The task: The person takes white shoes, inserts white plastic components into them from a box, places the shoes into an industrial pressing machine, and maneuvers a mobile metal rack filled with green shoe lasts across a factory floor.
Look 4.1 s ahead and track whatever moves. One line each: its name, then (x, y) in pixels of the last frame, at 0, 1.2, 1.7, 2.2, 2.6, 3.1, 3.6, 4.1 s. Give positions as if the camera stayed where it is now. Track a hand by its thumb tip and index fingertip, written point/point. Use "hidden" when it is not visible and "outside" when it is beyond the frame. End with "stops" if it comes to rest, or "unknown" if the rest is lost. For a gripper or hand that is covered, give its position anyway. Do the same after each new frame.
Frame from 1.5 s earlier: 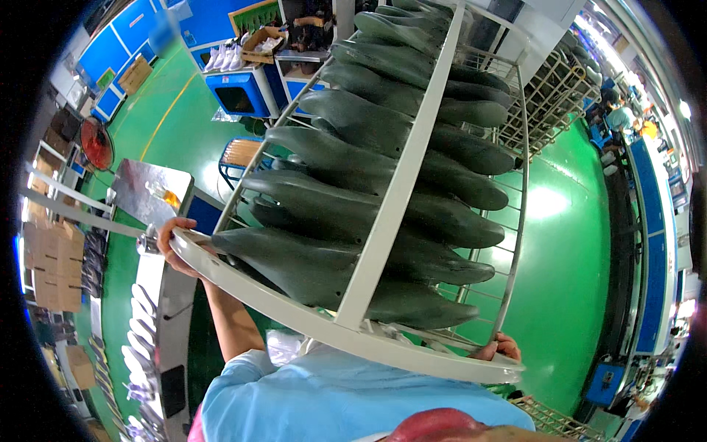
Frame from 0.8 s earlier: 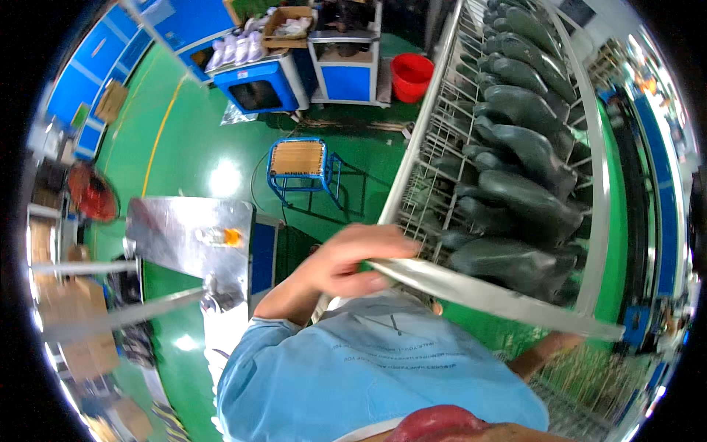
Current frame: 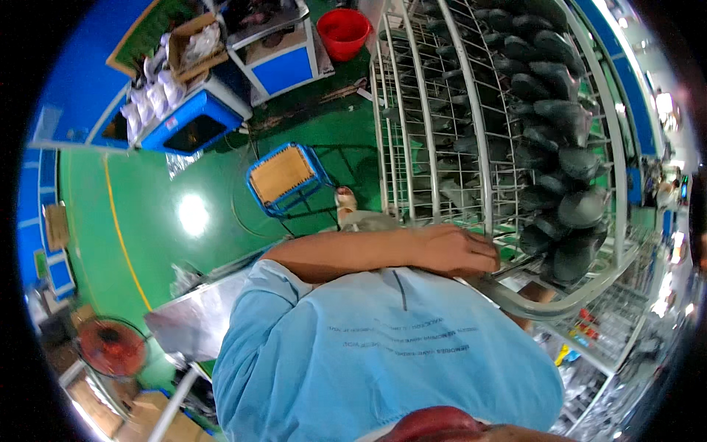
white metal rack of green shoe lasts: (497, 155) outside stops
white and lavender sneaker: (172, 88) (172, 88) (178, 76) (168, 84) outside outside outside outside
green shoe last: hidden hidden (181, 71) (162, 91) (183, 3) (196, 6) (210, 10) (224, 15)
left hand: (474, 278)/(496, 269) (292, 66)/(296, 67) (197, 83)/(189, 85) (176, 96)/(177, 101) (204, 9)/(208, 11) (242, 17)/(237, 18) (231, 14)/(232, 23) (218, 11)/(231, 15)
right hand: (559, 261)/(562, 264) (372, 189)/(375, 193) (328, 72)/(340, 75) (255, 48)/(261, 40) (207, 2)/outside outside (239, 4)/outside (255, 3)/(263, 11)

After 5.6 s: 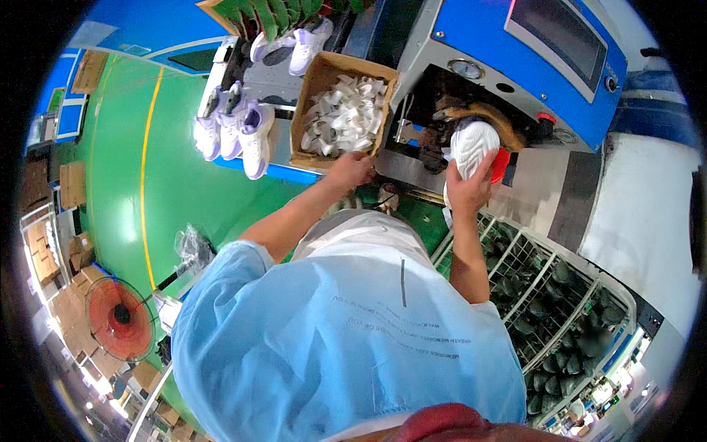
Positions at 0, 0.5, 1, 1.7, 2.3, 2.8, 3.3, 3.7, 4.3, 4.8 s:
white and lavender sneaker: (471, 160) (413, 239) (387, 210) (422, 220) (293, 169) (268, 174) (289, 163) (283, 267) (287, 306) (226, 370)
white and lavender sneaker: (256, 139) (256, 139) (256, 139) (256, 139) (256, 139) (253, 124) (258, 140) (288, 252) (259, 301) (218, 371)
green shoe last: hidden (449, 161) (483, 250) (441, 397) hidden hidden hidden hidden hidden hidden
left hand: (372, 157)/(372, 166) (411, 195)/(419, 217) (388, 188)/(387, 189) (424, 219)/(415, 210) (283, 144)/(275, 131) (260, 137)/(258, 136) (272, 134)/(269, 135) (304, 264)/(299, 251) (284, 304)/(283, 293) (235, 389)/(242, 399)
right hand: (455, 160)/(497, 149) (439, 223)/(465, 208) (460, 271)/(486, 263) (440, 394)/(438, 396) (496, 287)/(502, 281) (454, 263)/(456, 257) (433, 249)/(437, 237) (435, 216)/(437, 202) (380, 192)/(378, 175) (404, 183)/(402, 167)

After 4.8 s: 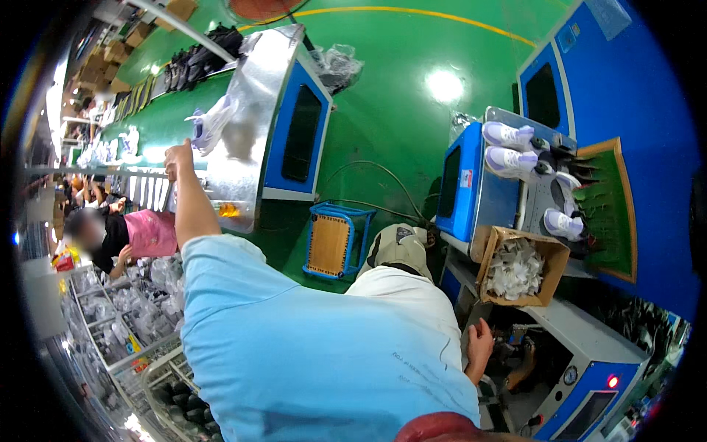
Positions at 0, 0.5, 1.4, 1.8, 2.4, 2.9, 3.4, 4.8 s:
white and lavender sneaker: (514, 164) (523, 165) (542, 329) (481, 366) (452, 377) (488, 387) (502, 368) (455, 311)
green shoe last: hidden (540, 164) hidden hidden (474, 367) hidden hidden (437, 405)
small white plastic insert: hidden hidden hidden hidden hidden (483, 364) (483, 336) hidden
left hand: (189, 141)/(176, 151) (506, 176)/(513, 151) (526, 319)/(530, 306) (482, 334)/(478, 322) (474, 354)/(471, 348) (484, 364)/(480, 361) (484, 336)/(475, 334) (485, 314)/(477, 304)
right hand: (472, 327)/(481, 320) (597, 353)/(607, 362) (528, 333)/(551, 353) (483, 377)/(500, 372) (455, 392)/(465, 375) (499, 386)/(505, 396) (505, 361)/(518, 377) (420, 381)/(421, 392)

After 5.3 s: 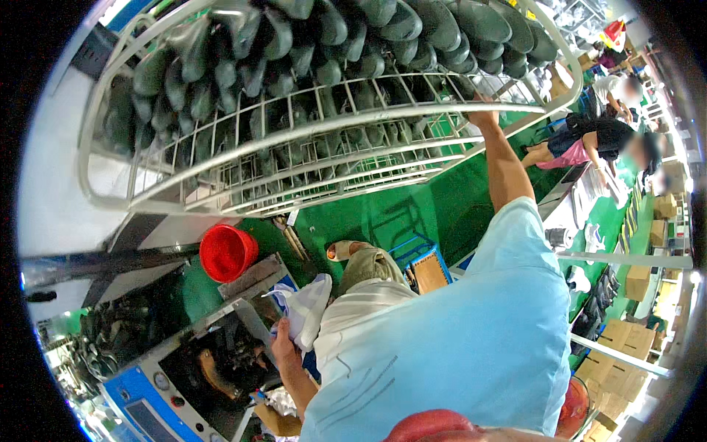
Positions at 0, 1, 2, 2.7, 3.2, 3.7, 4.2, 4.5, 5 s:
white and lavender sneaker: (304, 309) outside (350, 435) stops
white and lavender sneaker: hidden hidden outside (270, 402) (262, 384) (230, 382) (230, 375) (228, 382) (293, 365)
green shoe last: hidden hidden hidden (273, 408) hidden hidden hidden hidden (239, 377)
small white plastic insert: hidden hidden hidden hidden hidden (257, 360) (275, 386) hidden hidden
left hand: (284, 318)/(286, 318) outside/(331, 441) outside (293, 407)/(295, 403) (265, 389)/(270, 381) (256, 361)/(258, 359) (269, 388)/(276, 380) (288, 391)/(295, 385) (277, 370)/(287, 348)
right hand: (463, 102)/(474, 93) (241, 300)/(234, 297) outside (254, 386)/(272, 396) (259, 374)/(237, 361) (235, 374)/(205, 373) (234, 366)/(208, 373) (237, 371)/(209, 377) (285, 368)/(259, 369)

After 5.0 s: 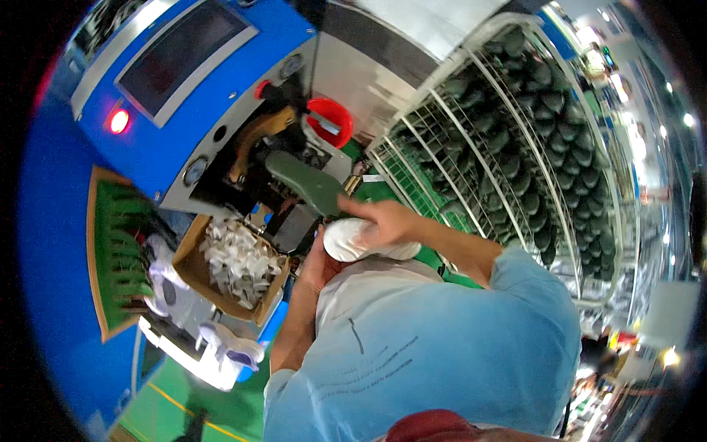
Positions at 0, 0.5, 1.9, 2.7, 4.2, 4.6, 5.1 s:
white and lavender sneaker: (232, 346) (232, 346) (270, 379) hidden hidden hidden hidden
white and lavender sneaker: (365, 241) (303, 257) (277, 355) hidden hidden hidden hidden
green shoe last: (306, 183) (403, 142) hidden hidden hidden hidden hidden
empty cardboard box: hidden hidden outside outside outside (224, 270) (222, 274)
left hand: (320, 226)/(348, 226) (267, 263)/(277, 258) (301, 368)/(298, 372) (372, 381)/(371, 381) (278, 299)/(290, 292) (228, 323)/(254, 339) (155, 286)/(158, 287)
right hand: (360, 234)/(340, 205) (424, 149)/(399, 155) (288, 150)/(286, 154) (224, 173)/(212, 157) (184, 159)/(168, 149) (185, 158)/(169, 150) (194, 164)/(178, 146)

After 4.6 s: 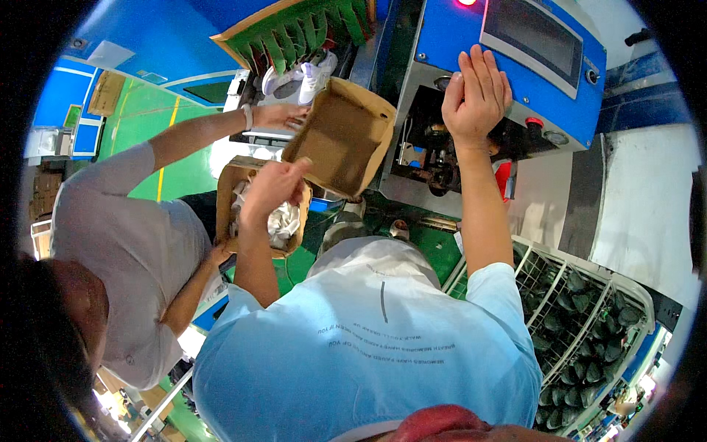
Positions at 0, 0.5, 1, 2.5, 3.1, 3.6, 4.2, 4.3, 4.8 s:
white and lavender sneaker: (316, 78) (316, 78) (315, 69) (446, 229) (474, 216) (461, 181) (472, 158) (475, 165) (436, 259)
green shoe last: hidden hidden hidden (418, 220) hidden hidden hidden hidden (456, 186)
small white plastic insert: hidden hidden hidden hidden (436, 215) (436, 198) (361, 134) (375, 125) (375, 125)
left hand: (307, 161)/(299, 191) (292, 74)/(292, 77) (310, 82)/(302, 71) (412, 190)/(418, 203) (431, 228)/(432, 218) (437, 198)/(439, 204) (374, 167)/(373, 175) (393, 170)/(393, 179) (432, 218)/(438, 244)
right hand: (459, 74)/(461, 56) (461, 84)/(469, 64) (466, 95)/(479, 73) (456, 232)/(451, 194) (486, 212)/(497, 195) (449, 176)/(478, 145) (456, 171)/(486, 146) (457, 178)/(490, 155) (436, 266)/(463, 237)

